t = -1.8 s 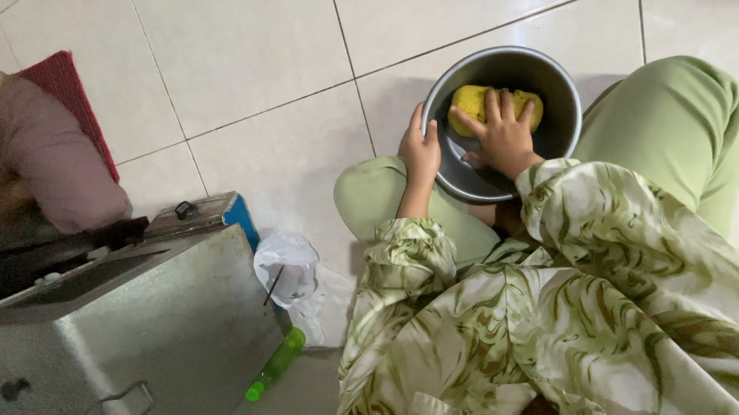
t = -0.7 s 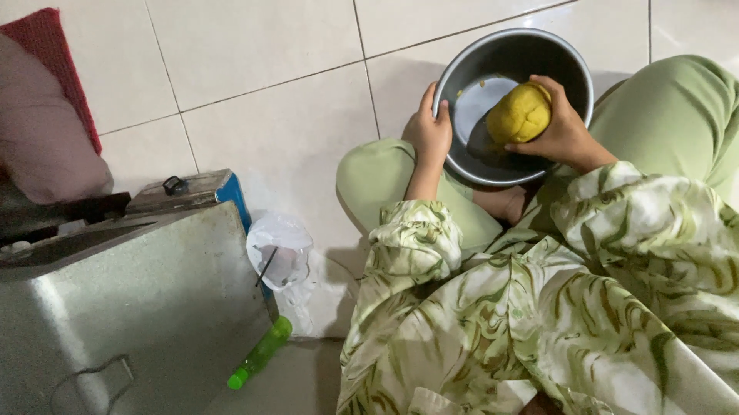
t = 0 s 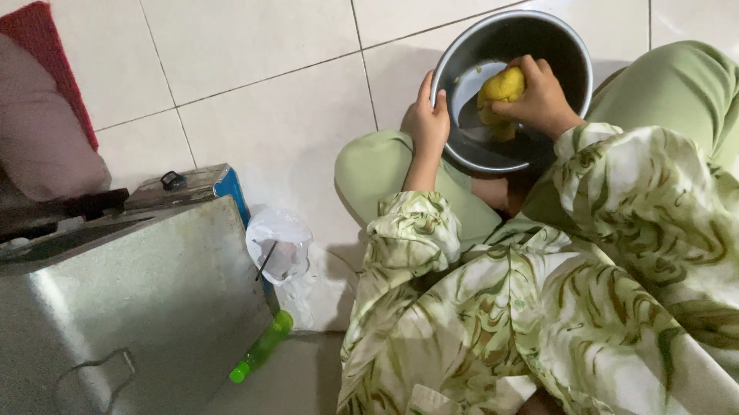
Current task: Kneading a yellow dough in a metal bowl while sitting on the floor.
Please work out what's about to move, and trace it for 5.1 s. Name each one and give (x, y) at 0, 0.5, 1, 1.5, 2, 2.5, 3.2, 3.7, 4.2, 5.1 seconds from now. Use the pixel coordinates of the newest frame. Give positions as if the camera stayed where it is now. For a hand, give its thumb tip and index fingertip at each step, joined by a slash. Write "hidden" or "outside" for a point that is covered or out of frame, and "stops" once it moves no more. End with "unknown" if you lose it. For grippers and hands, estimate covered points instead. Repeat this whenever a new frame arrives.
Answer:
yellow dough: (501, 98) (485, 116) (484, 90) (482, 106) (500, 91) (494, 87) (491, 90) (492, 78) (487, 109) (510, 79)
right hand: (495, 108)/(512, 66) (506, 149)/(486, 101) (484, 113)/(482, 63) (495, 119)/(482, 78) (492, 111)/(532, 86) (494, 87)/(515, 88) (500, 111)/(508, 75) (484, 104)/(498, 41) (504, 128)/(471, 92) (495, 89)/(535, 43)

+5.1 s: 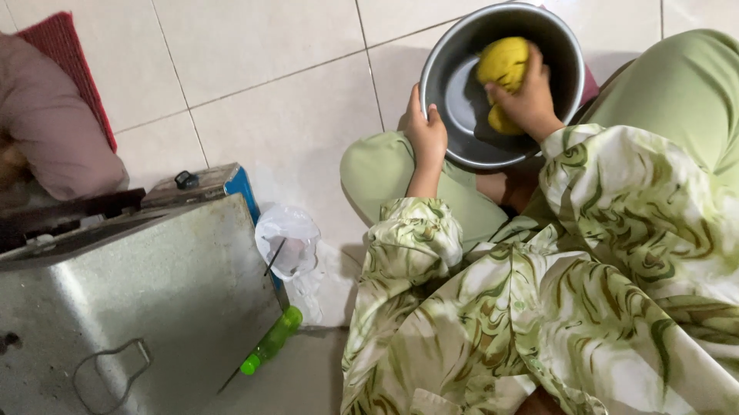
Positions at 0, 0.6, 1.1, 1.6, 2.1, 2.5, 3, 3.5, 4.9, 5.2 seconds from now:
yellow dough: (506, 81) (494, 84) (482, 95) (496, 82) (484, 115) (507, 112) (492, 82) (498, 102) (481, 105) (473, 98)
round metal bowl: (502, 86) (519, 85) (506, 97) (512, 92) (513, 90) (514, 94) (511, 89) (514, 89) (506, 90) (502, 94)
left hand: (433, 110)/(420, 83) (444, 98)/(432, 75) (437, 98)/(429, 66) (439, 97)/(429, 64) (439, 96)/(430, 65) (441, 98)/(435, 65) (440, 97)/(431, 66) (440, 98)/(432, 67) (436, 103)/(426, 71) (433, 105)/(424, 74)
right hand: (492, 91)/(528, 44) (490, 111)/(493, 56) (473, 120)/(488, 70) (495, 106)/(500, 51) (491, 135)/(465, 93) (500, 113)/(463, 114) (499, 101)/(474, 52) (474, 127)/(449, 93) (477, 125)/(467, 100) (473, 108)/(464, 79)

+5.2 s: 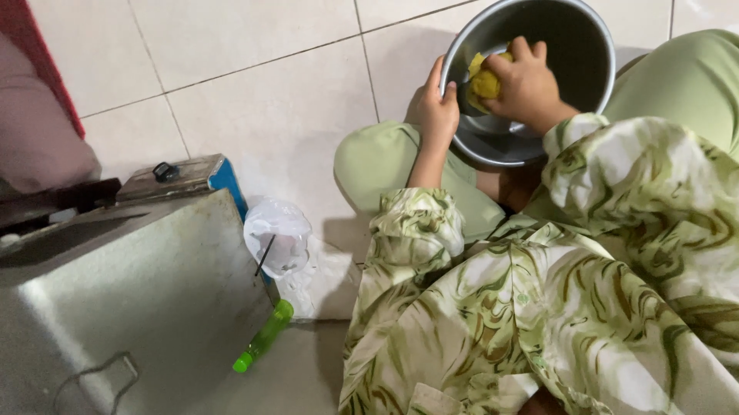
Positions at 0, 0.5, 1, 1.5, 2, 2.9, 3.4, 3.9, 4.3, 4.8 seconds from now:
yellow dough: (494, 83) (516, 113) (500, 94) (531, 64) (498, 103) (504, 60) (501, 106) (506, 107) (494, 74) (513, 113)
right hand: (492, 94)/(487, 62) (515, 136)/(507, 103) (492, 103)/(486, 84) (529, 87)/(529, 50) (521, 84)/(539, 53) (508, 81)/(519, 19) (514, 136)/(488, 93) (507, 134)/(502, 88) (497, 89)/(505, 33) (522, 143)/(504, 92)

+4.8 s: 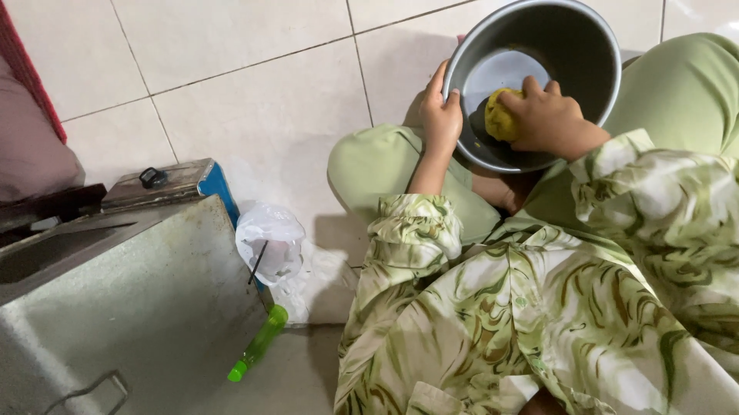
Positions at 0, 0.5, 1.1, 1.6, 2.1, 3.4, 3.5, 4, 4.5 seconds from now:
yellow dough: (509, 115) (506, 107) (501, 106) (518, 93) (540, 91) (527, 99) (520, 96) (534, 77) (524, 101)
left hand: (454, 96)/(448, 61) (456, 101)/(449, 66) (453, 102)/(442, 74) (549, 108)/(522, 62) (549, 110)/(551, 73) (528, 130)/(532, 73) (538, 123)/(525, 67) (557, 92)/(545, 59) (544, 139)/(525, 70)
right hand: (518, 144)/(500, 95) (501, 131)/(493, 91) (512, 129)/(519, 72) (590, 71)/(602, 51) (597, 69)/(601, 46) stops

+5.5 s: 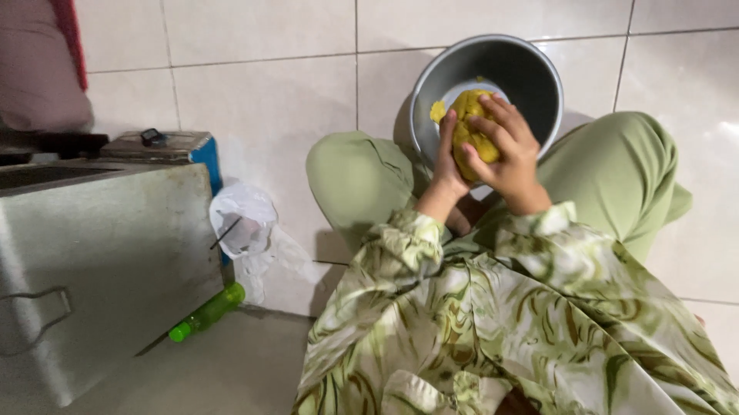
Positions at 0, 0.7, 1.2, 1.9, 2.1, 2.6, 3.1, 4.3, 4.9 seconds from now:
yellow dough: (476, 133) (487, 116) (473, 127) (505, 103) (504, 106) (493, 119) (495, 117) (474, 103) (473, 110)
left hand: (449, 111)/(459, 109) (457, 121)/(462, 96) (439, 114)/(471, 109) (519, 132)/(507, 78) (503, 114)/(507, 84) (465, 112)/(476, 81) (493, 107)/(487, 76) (483, 96)/(485, 75) (474, 91)/(461, 85)
right hand: (459, 146)/(469, 120) (493, 144)/(508, 93) (470, 120)/(491, 88) (541, 93)/(528, 72) (528, 97)/(531, 87) (495, 131)/(496, 110) (519, 114)/(517, 90) (474, 107)/(474, 83) (482, 95)/(494, 83)

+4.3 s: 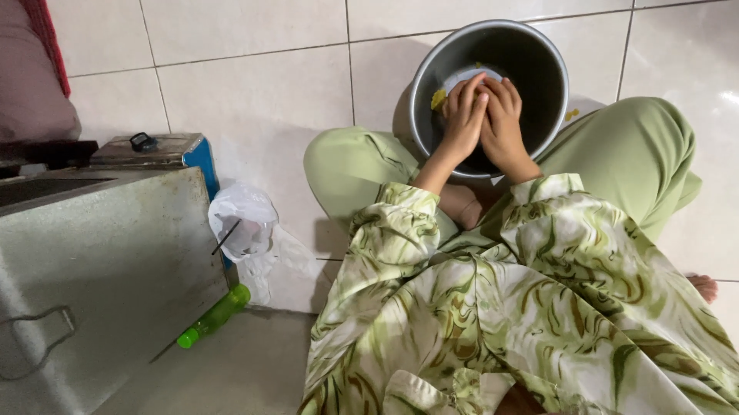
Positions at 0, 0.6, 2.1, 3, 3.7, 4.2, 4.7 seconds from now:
yellow dough: (476, 106) (474, 113) (461, 112) (468, 109) (480, 89) (482, 116) (500, 109)
left hand: (484, 98)/(485, 77) (475, 93)/(461, 88) (427, 99)/(424, 69) (425, 98)/(420, 69) (430, 98)/(426, 68) (469, 92)/(467, 82) (467, 102)/(465, 60)
right hand: (477, 111)/(476, 87) (483, 98)/(495, 85) (443, 131)/(456, 96) (458, 117)/(472, 83) (468, 112)/(472, 72) (480, 122)/(494, 83) (532, 101)/(555, 58)

